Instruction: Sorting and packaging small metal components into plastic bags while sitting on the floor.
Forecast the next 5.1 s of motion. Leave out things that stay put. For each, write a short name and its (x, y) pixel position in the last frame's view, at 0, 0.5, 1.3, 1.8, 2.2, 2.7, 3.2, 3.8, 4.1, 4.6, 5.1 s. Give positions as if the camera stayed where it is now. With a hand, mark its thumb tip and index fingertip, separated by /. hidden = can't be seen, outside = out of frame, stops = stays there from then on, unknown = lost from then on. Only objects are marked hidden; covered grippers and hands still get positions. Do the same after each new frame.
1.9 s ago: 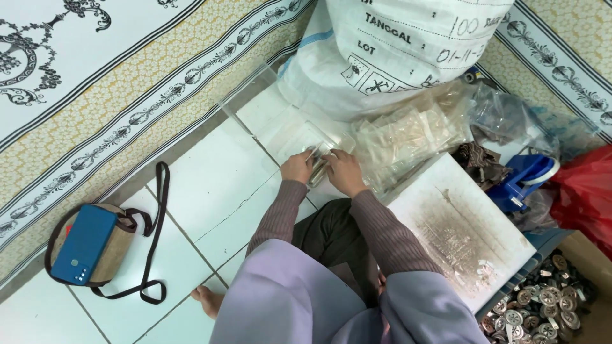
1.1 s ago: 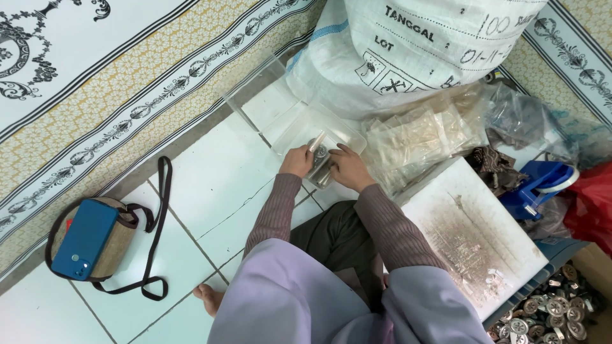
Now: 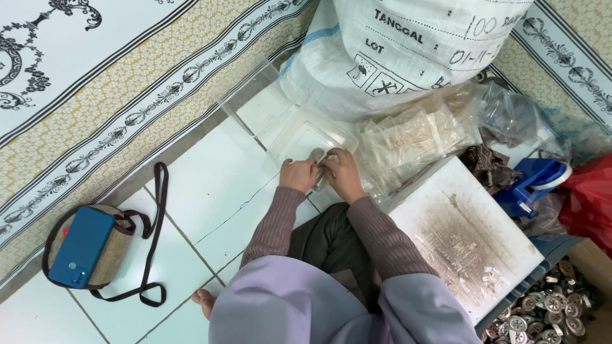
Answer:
brown patterned cloth rag: (488, 166) (488, 166) (488, 166) (488, 166) (488, 166) (488, 166) (488, 166) (488, 166) (488, 166) (488, 171) (523, 246)
left hand: (313, 166)/(311, 166) (313, 165)/(313, 163) (316, 158)/(313, 159) (323, 158)/(316, 152) (317, 154)/(319, 162) (320, 158)/(322, 153) (318, 157)/(316, 143) (419, 176)/(418, 155) (465, 191)/(466, 172) (459, 194)/(463, 181) (466, 228)/(492, 212)
right hand: (324, 167)/(321, 164) (331, 162)/(328, 159) (333, 160)/(327, 156) (338, 163)/(328, 156) (339, 166)/(332, 155) (340, 164)/(335, 152) (336, 164)/(336, 148) (421, 177)/(435, 157) (476, 183)/(485, 179) (490, 184)/(490, 178) (539, 295)/(553, 292)

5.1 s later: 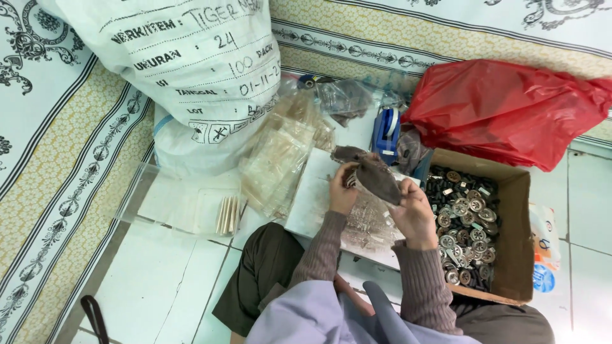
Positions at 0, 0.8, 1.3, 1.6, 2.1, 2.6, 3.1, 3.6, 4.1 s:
brown patterned cloth rag: (368, 174) (371, 212) (388, 221) (391, 226) (411, 237) (399, 235) (393, 223) (406, 233) (402, 226)
left hand: (355, 185)/(359, 162) (375, 216)/(373, 199) (371, 235)/(368, 207) (378, 236)/(377, 206) (406, 245)/(417, 224) (399, 238)/(411, 225) (394, 234)/(407, 224) (390, 240)/(404, 232) (387, 235)/(400, 225)
right hand: (398, 201)/(405, 192) (429, 232)/(434, 210) (380, 267)/(379, 233) (412, 266)/(407, 246) (410, 237)/(423, 228) (419, 226)/(408, 221) (411, 237)/(412, 215) (436, 233)/(416, 228) (403, 249)/(403, 224)

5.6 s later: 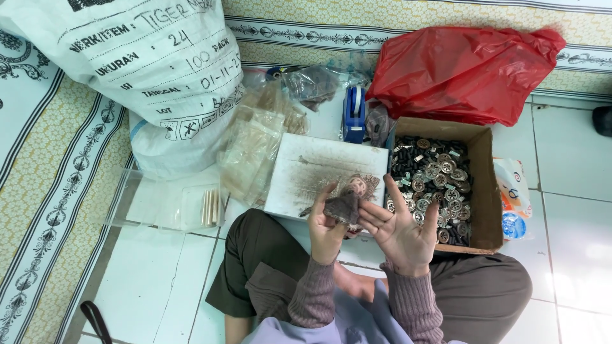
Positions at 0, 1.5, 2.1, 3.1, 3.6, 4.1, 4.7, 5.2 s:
left hand: (352, 215)/(334, 183) (356, 215)/(354, 203) (334, 208)/(336, 190) (327, 206)/(329, 189) (349, 212)/(346, 198) (340, 204)/(351, 189) (361, 218)/(358, 201) (345, 206)/(339, 191)
right hand: (441, 204)/(387, 176) (415, 209)/(359, 207) (411, 204)/(358, 201) (398, 207)/(351, 203) (399, 208)/(353, 206) (374, 210)/(376, 189) (371, 223)/(355, 195) (404, 207)/(386, 181)

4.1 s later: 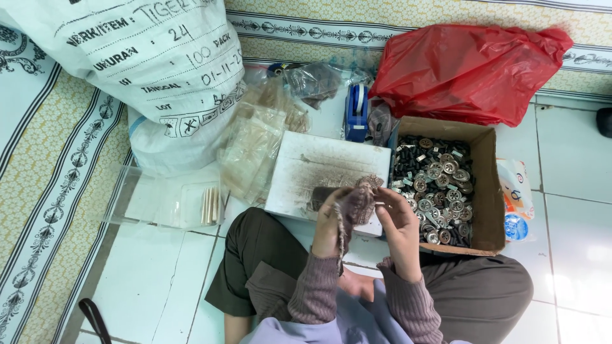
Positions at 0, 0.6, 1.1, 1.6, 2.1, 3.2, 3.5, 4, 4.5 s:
brown patterned cloth rag: (352, 204) (355, 208) (351, 206) (359, 218) (354, 215) (413, 211) (384, 204) (382, 210) (383, 199)
left hand: (342, 202)/(353, 187) (362, 216)/(359, 199) (346, 204)/(340, 189) (374, 227)/(370, 211) (346, 204)/(345, 193) (304, 203)/(368, 191) (326, 203)/(385, 203) (386, 226)/(397, 217) (392, 226)/(386, 206)
right hand: (376, 208)/(378, 186) (373, 221)/(357, 193) (406, 206)/(388, 179) (436, 205)/(399, 178) (397, 216)/(387, 191) (448, 219)/(437, 200) (392, 219)/(389, 202) (410, 204)/(393, 213) (393, 216)/(389, 222)

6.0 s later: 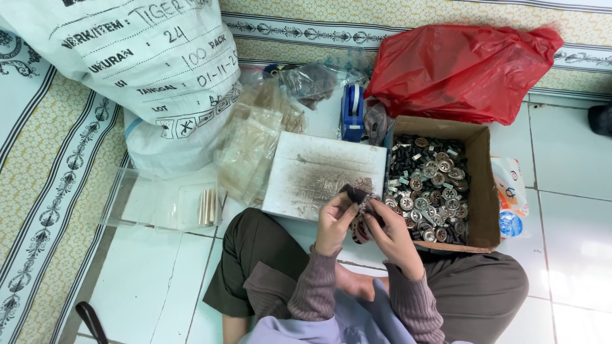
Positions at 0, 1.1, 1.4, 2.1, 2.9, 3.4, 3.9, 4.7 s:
brown patterned cloth rag: (361, 208) (361, 223) (361, 220) (360, 222) (347, 200) (334, 167) (316, 108) (323, 118)
left hand: (359, 203)/(361, 197) (360, 202)/(349, 222) (347, 199)/(353, 209) (343, 200)/(349, 215) (337, 208)/(341, 205) (327, 174)/(325, 168) (297, 102)/(293, 103) (331, 143)/(326, 132)
right hand: (369, 215)/(361, 210) (383, 226)/(373, 234) (378, 216)/(376, 227) (377, 217)/(371, 225) (366, 209)/(376, 187) (339, 171)/(339, 167) (340, 100)/(331, 88) (353, 127)/(350, 123)

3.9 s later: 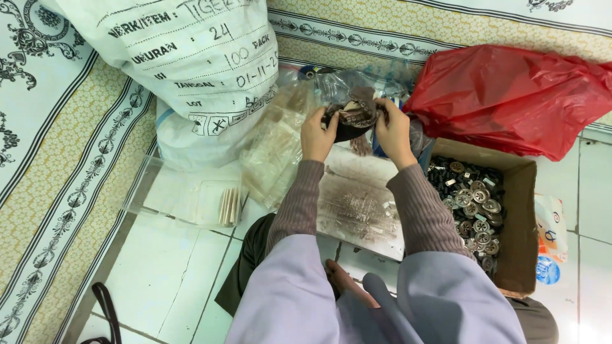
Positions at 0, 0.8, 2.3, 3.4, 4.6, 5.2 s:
round silver metal parts: hidden hidden (445, 217) (459, 221) (390, 187) (391, 185)
left hand: (336, 111)/(331, 111) (362, 154)/(357, 142) (420, 220)/(426, 203) (454, 218)/(458, 213) (380, 198)/(383, 183) (378, 189)/(376, 174)
right hand: (383, 113)/(374, 101) (388, 141)/(385, 136) (436, 226)/(452, 212) (456, 220)/(460, 214) (389, 199)/(386, 184) (423, 195)/(423, 185)

